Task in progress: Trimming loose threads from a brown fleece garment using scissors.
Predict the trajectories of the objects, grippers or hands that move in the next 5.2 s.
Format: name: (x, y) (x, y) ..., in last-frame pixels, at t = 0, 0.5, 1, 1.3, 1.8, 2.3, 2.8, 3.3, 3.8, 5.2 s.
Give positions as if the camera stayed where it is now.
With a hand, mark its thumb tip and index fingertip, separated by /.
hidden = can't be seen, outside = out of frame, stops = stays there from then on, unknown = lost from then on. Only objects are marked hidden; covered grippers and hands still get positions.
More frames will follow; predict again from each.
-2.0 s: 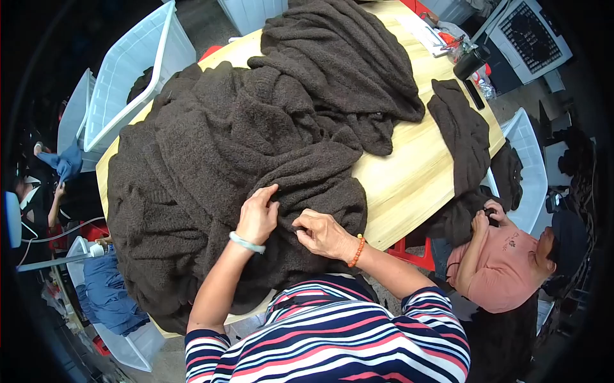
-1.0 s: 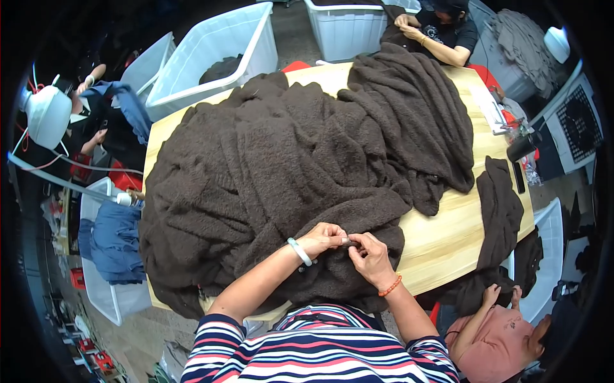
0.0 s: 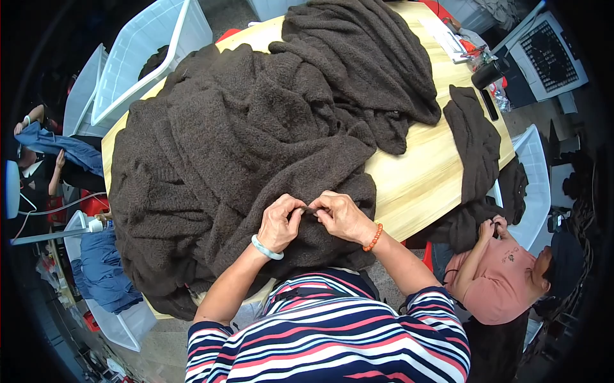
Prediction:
brown fleece cardigan: (293, 184) (293, 184) (292, 186) (292, 187) (294, 188) (294, 191) (295, 190) (295, 190) (295, 191) (204, 96)
left hand: (300, 210)/(302, 206) (296, 209)/(298, 206) (295, 211)/(294, 211) (296, 213)/(295, 213) (299, 215)/(300, 214) (300, 219)/(299, 219) (297, 220)/(295, 209) (310, 232)/(300, 202) (304, 232)/(291, 194) (109, 36)/(110, 37)
right hand: (319, 213)/(314, 205) (315, 213)/(312, 208) (313, 222)/(309, 211) (314, 223)/(311, 215) (312, 223)/(315, 222) (306, 221)/(310, 228) (306, 218)/(307, 225) (309, 216)/(309, 222) (305, 219)/(305, 224) (397, 149)/(386, 137)

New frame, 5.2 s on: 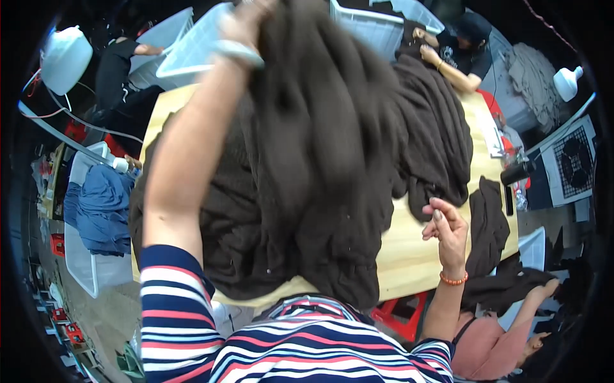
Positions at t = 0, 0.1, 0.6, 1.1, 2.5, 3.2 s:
brown fleece cardigan: (321, 110) (288, 41) hidden hidden hidden hidden
bundle of brown fleece cardigans: (432, 129) (432, 129) (432, 129) (432, 129) (432, 129) (418, 121)
red air blow gun with hose: hidden hidden hidden hidden (491, 210) (439, 167)
left hand: (277, 11)/(269, 11) outside (173, 273)/(161, 270) (195, 270)/(185, 263) (391, 188)/(391, 179) (418, 153)/(392, 150)
right hand: (437, 211)/(431, 201) (432, 214)/(427, 203) (380, 234)/(379, 228) (352, 248)/(351, 242) (478, 205)/(477, 203) (432, 177)/(434, 168)

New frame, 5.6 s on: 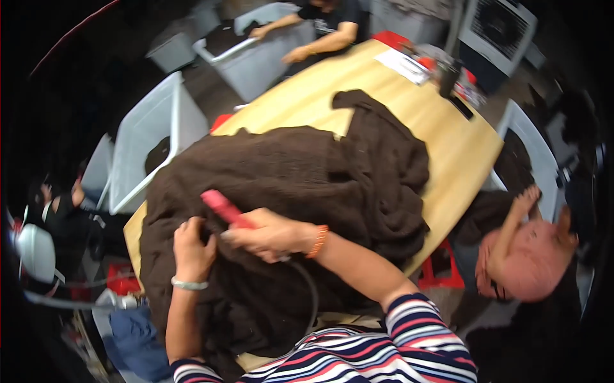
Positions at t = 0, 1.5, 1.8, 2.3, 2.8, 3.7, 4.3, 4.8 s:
bundle of brown fleece cardigans: (297, 201) (260, 208) (265, 202) (249, 207) (297, 206) (285, 206) (242, 239) (220, 200)
red air blow gun with hose: (228, 211) (266, 228) (282, 240) (249, 210) (412, 210) (440, 208) (353, 224) (387, 234)
brown fleece cardigan: hidden hidden hidden hidden hidden hidden (267, 277) (266, 290)
left hand: (210, 236)/(200, 222) (191, 185)/(196, 185) (187, 178)/(192, 182) (239, 227)/(242, 215) (200, 218)/(200, 212) (175, 216)/(195, 162) (203, 277)/(192, 261) (194, 272)/(191, 260)
right hand: (227, 233)/(244, 246) (269, 246)/(285, 258) (282, 258)/(296, 267) (254, 231)/(268, 245) (396, 235)/(408, 213) (403, 237)/(393, 225) (342, 254)/(341, 239) (367, 251)/(366, 246)

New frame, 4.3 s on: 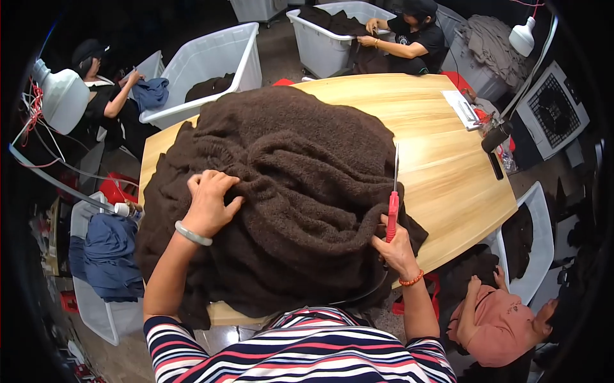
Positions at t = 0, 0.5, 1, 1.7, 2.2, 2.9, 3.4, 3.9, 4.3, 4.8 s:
bundle of brown fleece cardigans: (297, 182) (302, 136) stops
red air blow gun with hose: (392, 213) (419, 230) (373, 232) (398, 191) (374, 233) (356, 213) (378, 240) (380, 237) (373, 249) (357, 244)
brown fleece cardigan: (307, 225) (314, 231) (309, 240) (326, 214) (318, 222) stops
left hand: (240, 202)/(238, 183) (252, 187)/(253, 175) (247, 239)/(250, 211) (286, 178)/(288, 155) (320, 207)/(324, 180) (316, 208)/(319, 182) (331, 189)/(337, 175) (325, 190)/(332, 184) (327, 176)/(330, 174) (282, 170)/(285, 163)
right hand: (373, 235)/(376, 222) (398, 239)/(397, 235) (363, 259)/(364, 232) (389, 207)/(395, 205) (375, 243)/(381, 229) (355, 229)/(367, 222) (377, 255)/(385, 246) (376, 254)/(384, 245) (375, 261)/(380, 250) (359, 256)/(365, 246)

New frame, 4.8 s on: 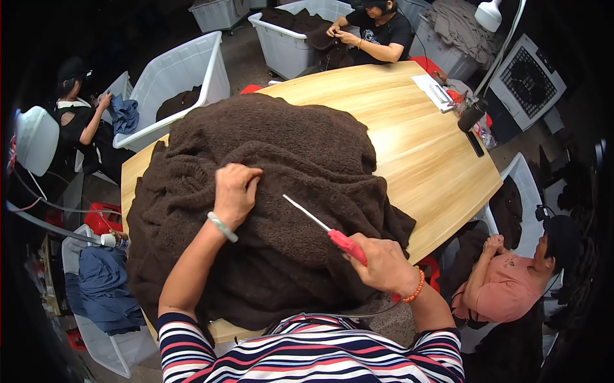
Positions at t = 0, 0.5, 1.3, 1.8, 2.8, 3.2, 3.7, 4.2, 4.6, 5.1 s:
red air blow gun with hose: (345, 244) (363, 243) (410, 149) (268, 299) (423, 223) (391, 226) (440, 227) (365, 239) (378, 246) (369, 247)
brown fleece cardigan: (297, 225) (278, 224) (285, 198) (297, 193) (343, 178) (345, 184) (345, 181) (345, 183) (346, 186) (345, 188)
left hand: (260, 180)/(261, 173) (200, 226)/(188, 200) (234, 132)/(242, 132) (240, 172)/(248, 164) (309, 217)/(304, 206) (306, 176)/(310, 175) (299, 170)/(299, 155) (307, 171)/(310, 165) (308, 180)/(315, 182) (300, 179)/(310, 187)
right hand: (349, 257)/(354, 246) (344, 259)/(355, 252) (388, 175)/(395, 150) (289, 305)/(282, 294) (412, 225)/(412, 230) (389, 242)/(395, 227) (425, 232)/(434, 227) (364, 246)/(372, 236) (372, 253)/(378, 243) (365, 258)/(371, 248)

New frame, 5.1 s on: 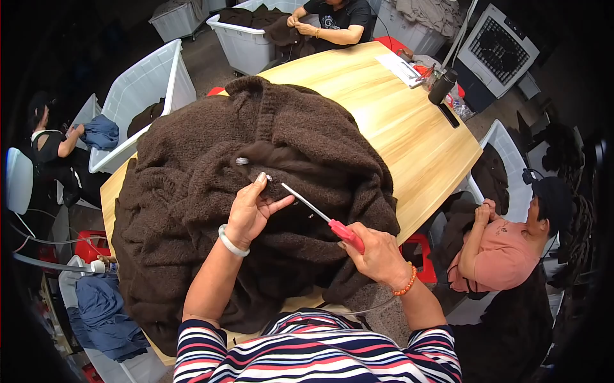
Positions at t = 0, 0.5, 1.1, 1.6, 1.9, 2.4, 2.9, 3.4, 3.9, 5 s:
red air blow gun with hose: (345, 235) (360, 258) (371, 267) (347, 221) (387, 199) (426, 176) (361, 180) (392, 231) (373, 290) (376, 266)
brown fleece cardigan: (312, 177) (318, 177) (315, 179) (344, 172) (357, 151) (403, 158) stops
brown fleece cardigan: hidden hidden hidden hidden hidden (287, 208) (288, 234) (302, 231) (303, 232) (312, 221)
left hand: (262, 176)/(274, 181) (288, 198)/(295, 202) (312, 207)/(319, 204) (383, 277)/(408, 254) (318, 220)/(326, 200) (204, 203)/(198, 168) (301, 298)/(294, 279) (321, 254)/(312, 234) (309, 245)/(308, 244) (306, 231)/(311, 224)
right hand: (343, 247)/(347, 235) (360, 267)/(366, 257) (371, 277)/(378, 268) (356, 235)/(350, 208) (415, 139)/(416, 128) (424, 185)/(426, 186) (359, 189)/(366, 196) (391, 240)/(391, 234) (368, 305)/(372, 289) (378, 279)/(379, 264)

